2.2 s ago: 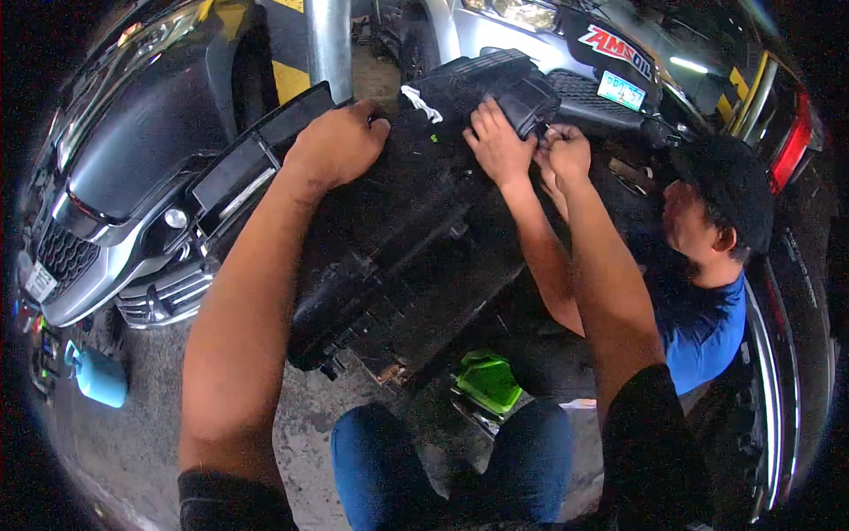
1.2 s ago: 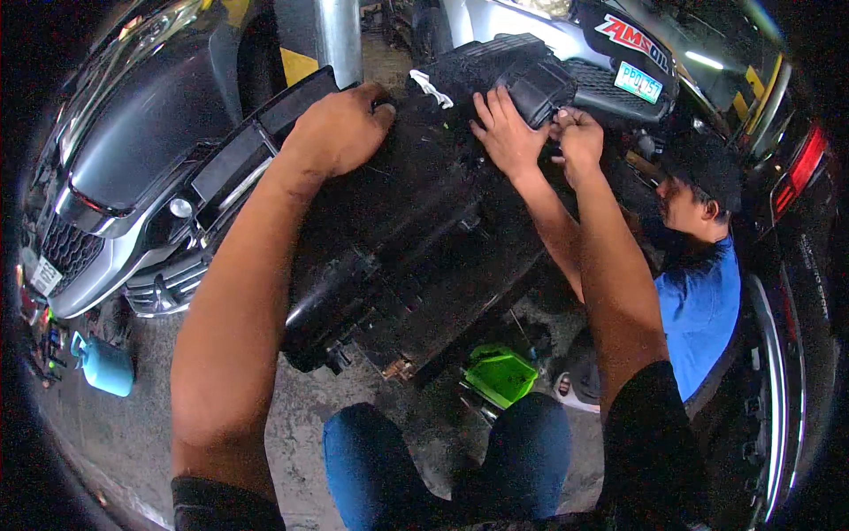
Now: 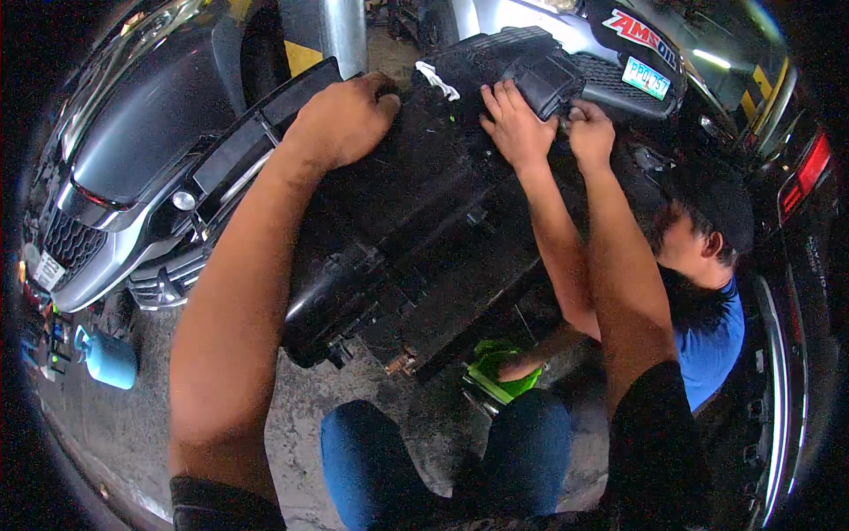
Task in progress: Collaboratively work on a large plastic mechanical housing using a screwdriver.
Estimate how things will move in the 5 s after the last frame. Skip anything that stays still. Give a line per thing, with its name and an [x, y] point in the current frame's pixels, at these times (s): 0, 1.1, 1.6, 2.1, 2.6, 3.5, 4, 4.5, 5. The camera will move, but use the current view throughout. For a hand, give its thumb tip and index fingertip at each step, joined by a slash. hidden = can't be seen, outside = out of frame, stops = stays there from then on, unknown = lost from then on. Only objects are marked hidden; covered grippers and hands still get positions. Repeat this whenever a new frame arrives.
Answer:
right hand: [574, 106]/[571, 99] [567, 100]/[567, 98] [566, 94]/[564, 108] [567, 96]/[567, 102] [566, 98]/[562, 101] [570, 95]/[568, 108] [571, 96]/[585, 96] [556, 96]/[500, 73] [527, 93]/[494, 77]

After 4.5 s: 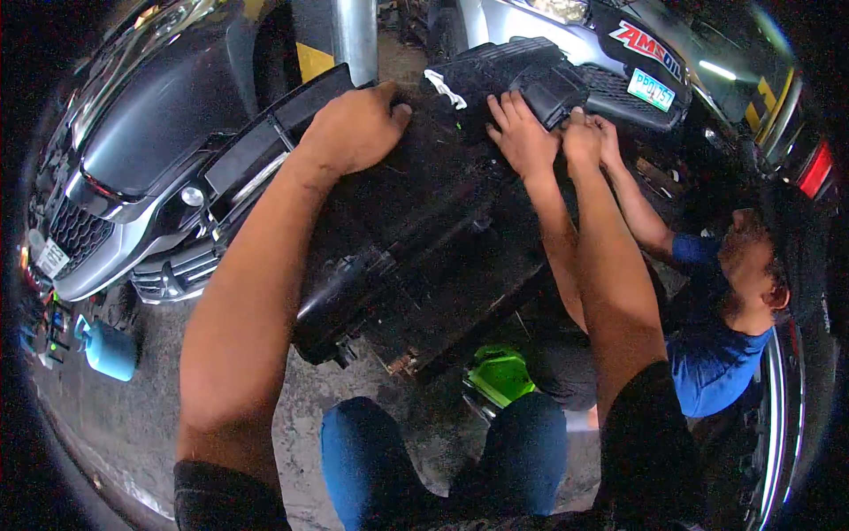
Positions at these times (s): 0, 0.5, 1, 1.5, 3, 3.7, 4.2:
large black plastic blower housing: [421, 192] [408, 206] [407, 231] [422, 195] [411, 177] [425, 175] [422, 173]
left hand: [408, 102]/[395, 92] [398, 107]/[386, 101] [412, 108]/[404, 101] [386, 93]/[381, 81] [364, 91]/[363, 78] [383, 100]/[375, 88] [387, 101]/[383, 87]
right hand: [561, 107]/[508, 83] [533, 104]/[502, 88] [495, 356]/[498, 353] [545, 222]/[510, 205] [589, 161]/[543, 119] [543, 128]/[519, 86] [567, 114]/[510, 81]

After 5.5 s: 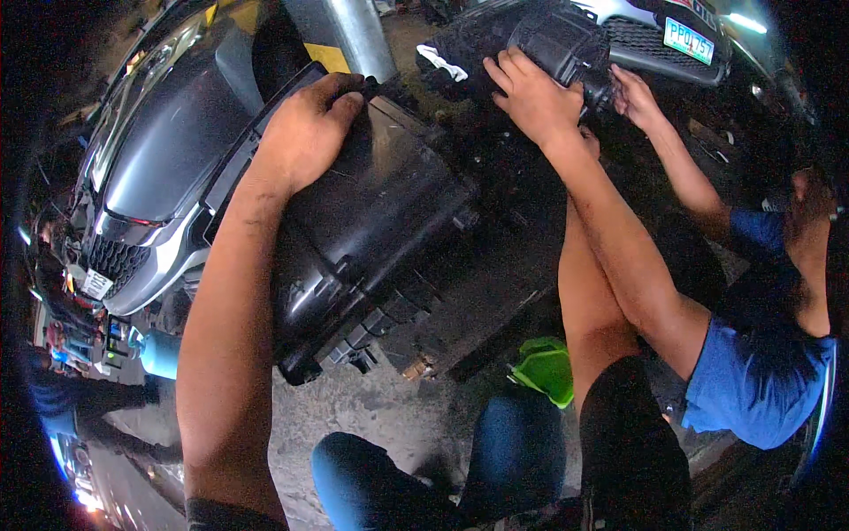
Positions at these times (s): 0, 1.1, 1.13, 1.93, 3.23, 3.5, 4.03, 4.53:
large black plastic blower housing: [418, 166] [420, 171] [420, 171] [421, 169] [419, 170] [419, 171] [397, 204] [460, 183]
left hand: [352, 93]/[351, 79] [354, 91]/[348, 83] [354, 91]/[348, 83] [355, 93]/[350, 85] [356, 93]/[353, 83] [356, 92]/[352, 83] [364, 91]/[360, 88] [374, 91]/[367, 94]
right hand: [573, 87]/[525, 39] [570, 64]/[512, 36] [564, 65]/[511, 38] [522, 104]/[506, 49] [515, 100]/[499, 49] [505, 100]/[494, 49] [490, 237]/[503, 225] [483, 263]/[498, 237]

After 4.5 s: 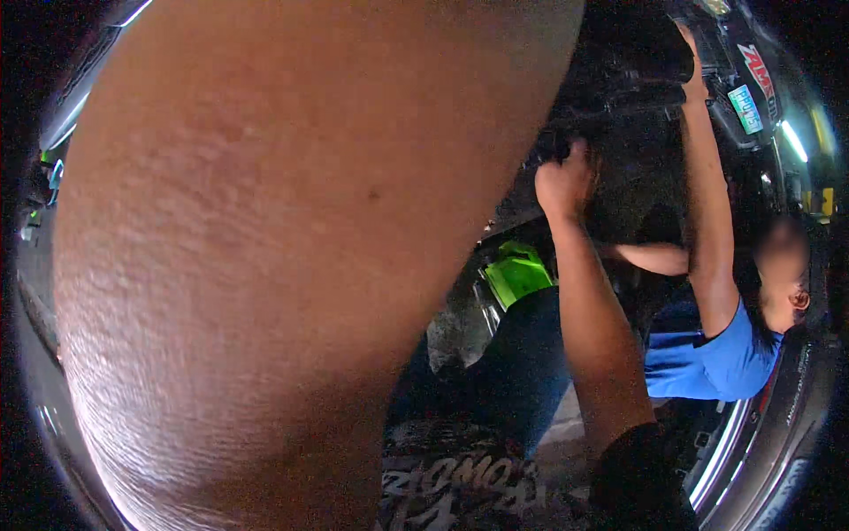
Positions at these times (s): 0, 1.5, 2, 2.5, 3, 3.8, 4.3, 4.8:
large black plastic blower housing: [604, 73] [572, 58] [573, 55] [575, 54] [564, 42] [556, 42] stops
right hand: [552, 148]/[572, 133] [529, 153]/[552, 131] [526, 144]/[553, 131] [531, 146]/[552, 130] [686, 94]/[719, 93] [678, 77]/[712, 77] [677, 74]/[714, 76] [675, 73]/[706, 75]

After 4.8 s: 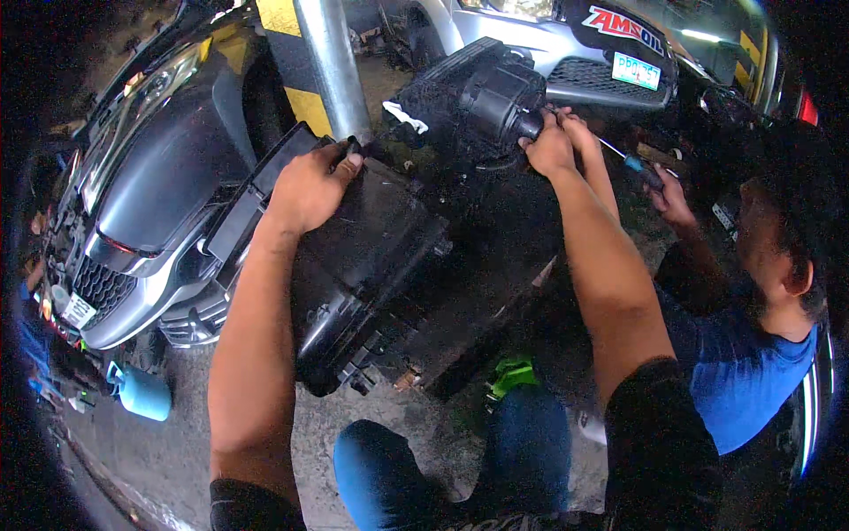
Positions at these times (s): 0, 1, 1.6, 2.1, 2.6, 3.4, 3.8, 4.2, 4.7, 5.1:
right hand: [521, 138]/[547, 108] [519, 136]/[544, 104] [479, 217]/[501, 185] [446, 279]/[462, 246] [445, 280]/[461, 245] [444, 280]/[460, 245] [445, 279]/[461, 243] [441, 281]/[459, 239] stops

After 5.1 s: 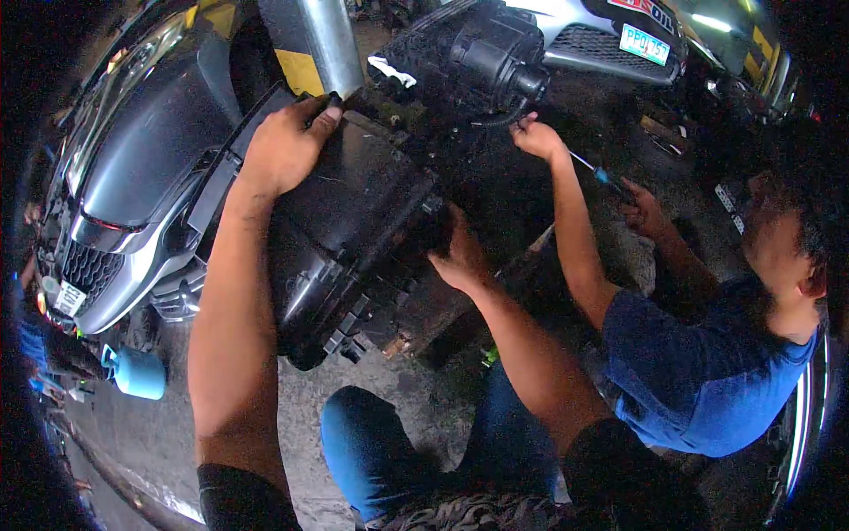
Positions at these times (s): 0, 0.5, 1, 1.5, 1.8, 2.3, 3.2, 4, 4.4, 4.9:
left hand: [334, 106]/[322, 100] [334, 106]/[324, 99] [333, 106]/[321, 99] [332, 107]/[320, 99] [332, 109]/[321, 100] [330, 112]/[319, 102] [347, 115]/[328, 130] [329, 113]/[320, 104] stops
right hand: [430, 242]/[450, 194] [430, 244]/[451, 194] [433, 244]/[452, 196] [433, 244]/[451, 197] [430, 242]/[452, 194] [429, 244]/[451, 192] [447, 230]/[461, 193] [428, 246]/[449, 196] stops

